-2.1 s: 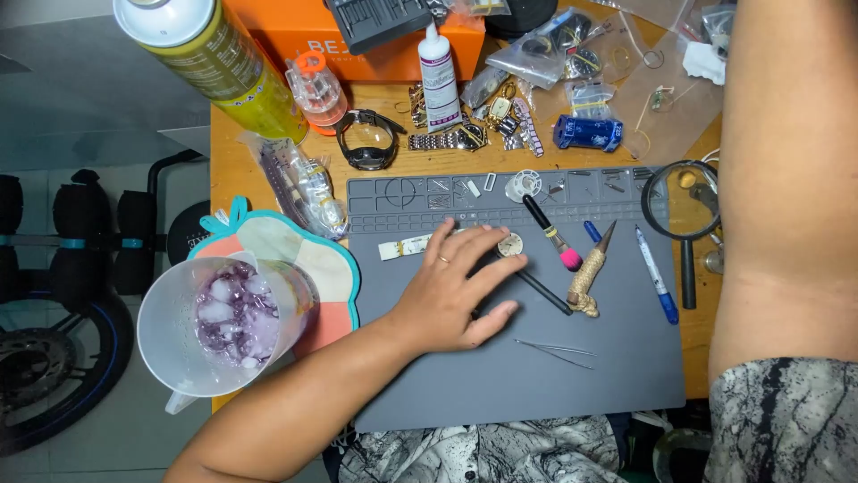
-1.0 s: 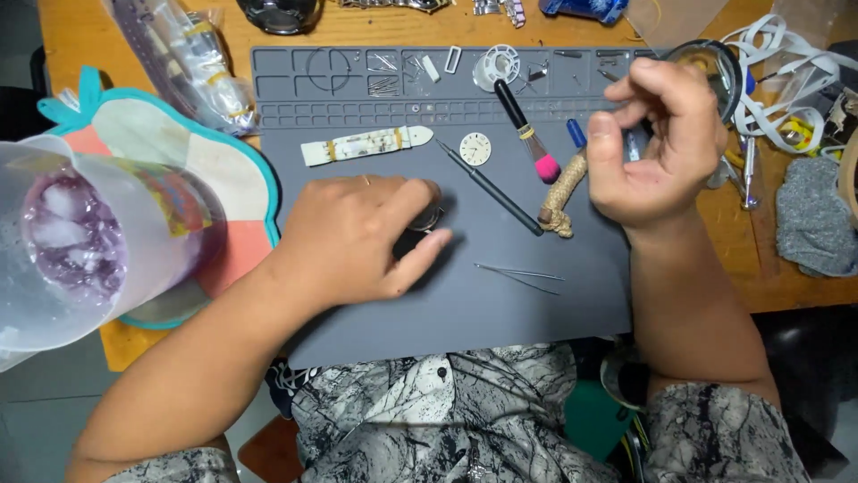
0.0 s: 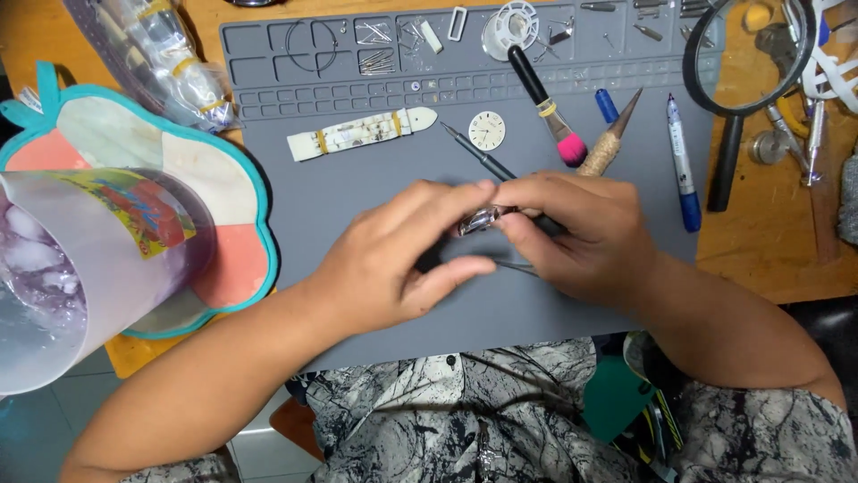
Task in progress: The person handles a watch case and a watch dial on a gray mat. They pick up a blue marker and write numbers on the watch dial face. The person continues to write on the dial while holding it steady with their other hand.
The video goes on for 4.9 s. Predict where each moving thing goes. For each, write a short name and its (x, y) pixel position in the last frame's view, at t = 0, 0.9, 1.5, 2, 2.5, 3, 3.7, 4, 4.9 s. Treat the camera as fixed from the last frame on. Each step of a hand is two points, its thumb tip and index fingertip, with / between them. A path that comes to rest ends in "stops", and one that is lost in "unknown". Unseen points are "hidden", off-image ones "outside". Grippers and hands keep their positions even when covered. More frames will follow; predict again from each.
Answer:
silver watch case: (480, 220) (476, 187) (487, 177) (503, 189) (538, 202) (547, 229) (539, 203) (544, 202) (532, 173)
translucent plastic pitcher: (87, 262) (87, 262) (87, 262) (87, 262) (87, 262) (21, 254) outside outside outside
left hand: (483, 261)/(484, 192) (458, 206)/(474, 177) (478, 208)/(479, 173) (494, 220)/(483, 179) outside (67, 393)/(15, 459) unknown
right hand: (506, 210)/(492, 200) (500, 196)/(491, 187) (501, 198)/(498, 132) (511, 208)/(517, 173) (540, 214)/(558, 185) (556, 245)/(569, 213) (550, 222)/(565, 187) (554, 231)/(564, 186) (539, 192)/(550, 152)

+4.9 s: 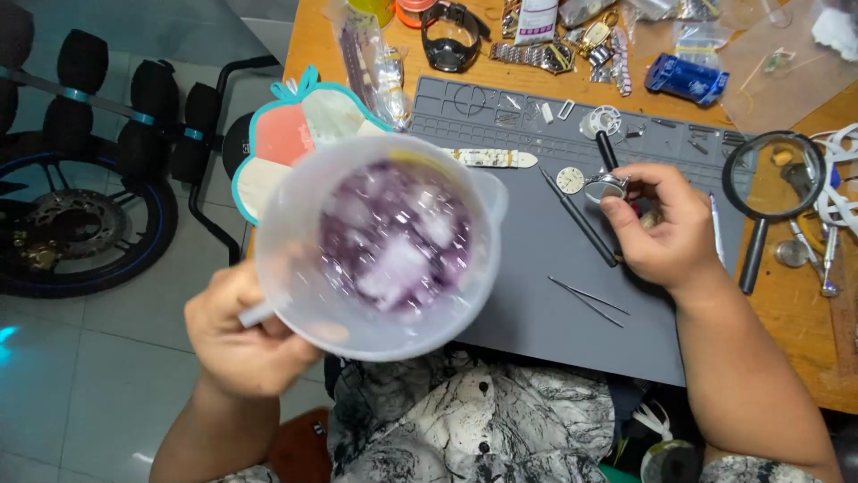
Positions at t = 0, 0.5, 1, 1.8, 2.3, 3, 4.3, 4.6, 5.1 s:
silver watch case: (605, 188) (590, 187) (595, 196) (605, 193) (641, 173) (550, 234) (538, 241) stops
translucent plastic pitcher: (382, 246) (242, 174) (270, 196) stops
blue and white marker: (719, 241) (719, 241) (719, 241) (719, 241) (719, 241) (719, 241) (723, 211) (644, 228) (635, 247)
left hand: (329, 330)/(300, 319) (241, 236)/(223, 256) unknown
right hand: (608, 201)/(620, 176) (596, 189)/(607, 167) (611, 194)/(626, 172) (624, 185)/(637, 167) (658, 168)/(672, 150) (574, 227)/(571, 201) (715, 207)/(702, 203) (628, 224)/(630, 219) (613, 237)/(635, 242)

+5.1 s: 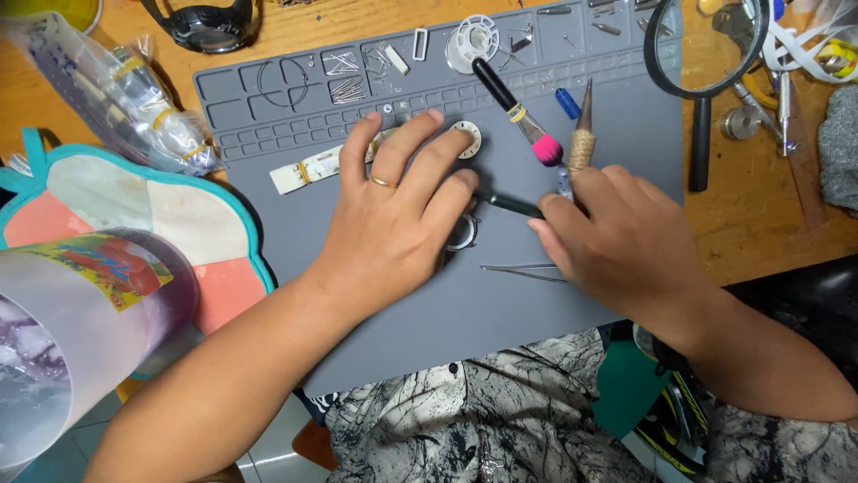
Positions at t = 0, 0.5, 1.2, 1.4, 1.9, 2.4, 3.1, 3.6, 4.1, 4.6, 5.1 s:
blue and white marker: (571, 215) (686, 226) (520, 226) (545, 192) (683, 80) (526, 126) (514, 115) (524, 115) stops
white watch dial: (464, 140) (464, 140) (465, 150) (464, 151) (455, 160) (456, 160) (457, 156) stops
slim black pointed tool: (512, 205) (640, 174) (637, 121) stops
twine-wrapped knife: (582, 148) (582, 148) (582, 148) (579, 116) (598, 59) (628, 100) stops
pink brush with black handle: (516, 111) (516, 111) (516, 111) (516, 111) (516, 111) (504, 95) (504, 78) stops
left hand: (457, 186)/(462, 170) (462, 172)/(469, 88) (466, 165)/(461, 78) (461, 165)/(456, 83) (453, 181)/(438, 88) (452, 163)/(430, 137) (449, 147)/(426, 132) (439, 147)/(430, 126) (454, 151)/(433, 130) stops
right hand: (541, 214)/(569, 218) (664, 207)/(673, 201) (515, 220)/(509, 204) (536, 185)/(536, 161) (660, 72)/(638, 42) (499, 136)/(490, 116) (476, 134)/(479, 127) (485, 130)/(485, 127) stops

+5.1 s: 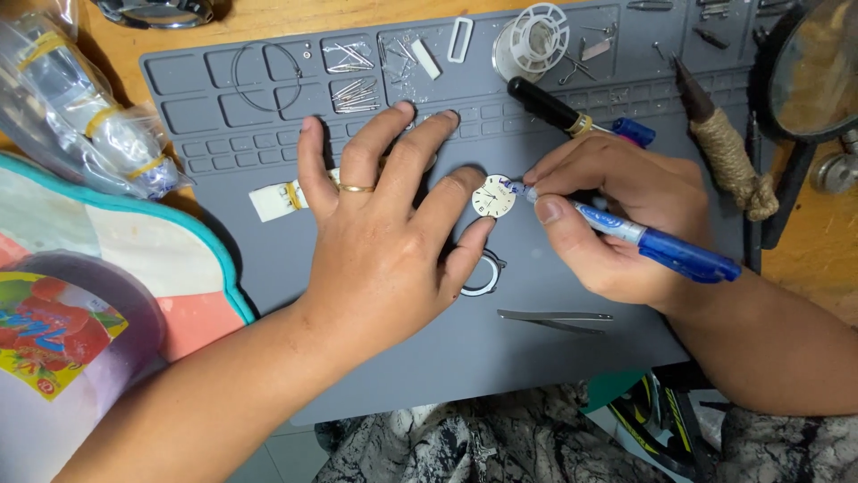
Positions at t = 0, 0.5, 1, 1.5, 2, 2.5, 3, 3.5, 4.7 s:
left hand: (490, 216)/(468, 182) (490, 216)/(468, 183) (491, 215)/(470, 181) (489, 215)/(468, 183) (487, 216)/(466, 183) (488, 217)/(467, 184) (490, 216)/(466, 187) (502, 225)/(441, 212) (488, 216)/(463, 186)
right hand: (538, 194)/(541, 194) (540, 194)/(542, 191) (540, 192)/(542, 193) (540, 196)/(542, 193) (539, 190)/(543, 194) (540, 192)/(544, 196) (544, 193)/(547, 193) (547, 201)/(550, 178) (526, 203)/(538, 190)

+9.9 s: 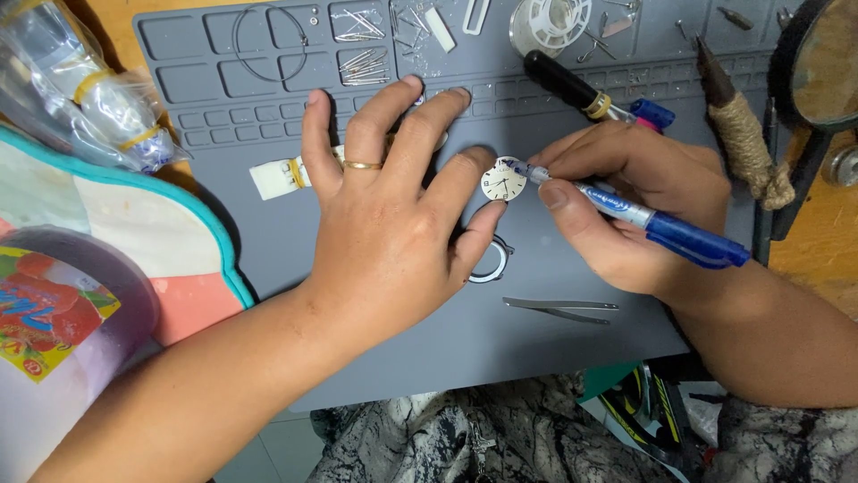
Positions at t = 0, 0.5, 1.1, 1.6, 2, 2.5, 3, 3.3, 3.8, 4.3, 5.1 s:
blue and white marker: (627, 211) (630, 208) (632, 209) (633, 209) (631, 210) (628, 212) (628, 212) (629, 212) (633, 211) (646, 210) (652, 208)
right hand: (542, 182)/(556, 177) (544, 182)/(555, 175) (546, 178)/(557, 177) (547, 180)/(557, 177) (546, 180)/(557, 177) (544, 182)/(557, 178) (544, 185)/(554, 178) (542, 183)/(555, 179) (546, 181)/(557, 179) (555, 180)/(566, 176) (564, 172)/(574, 172)

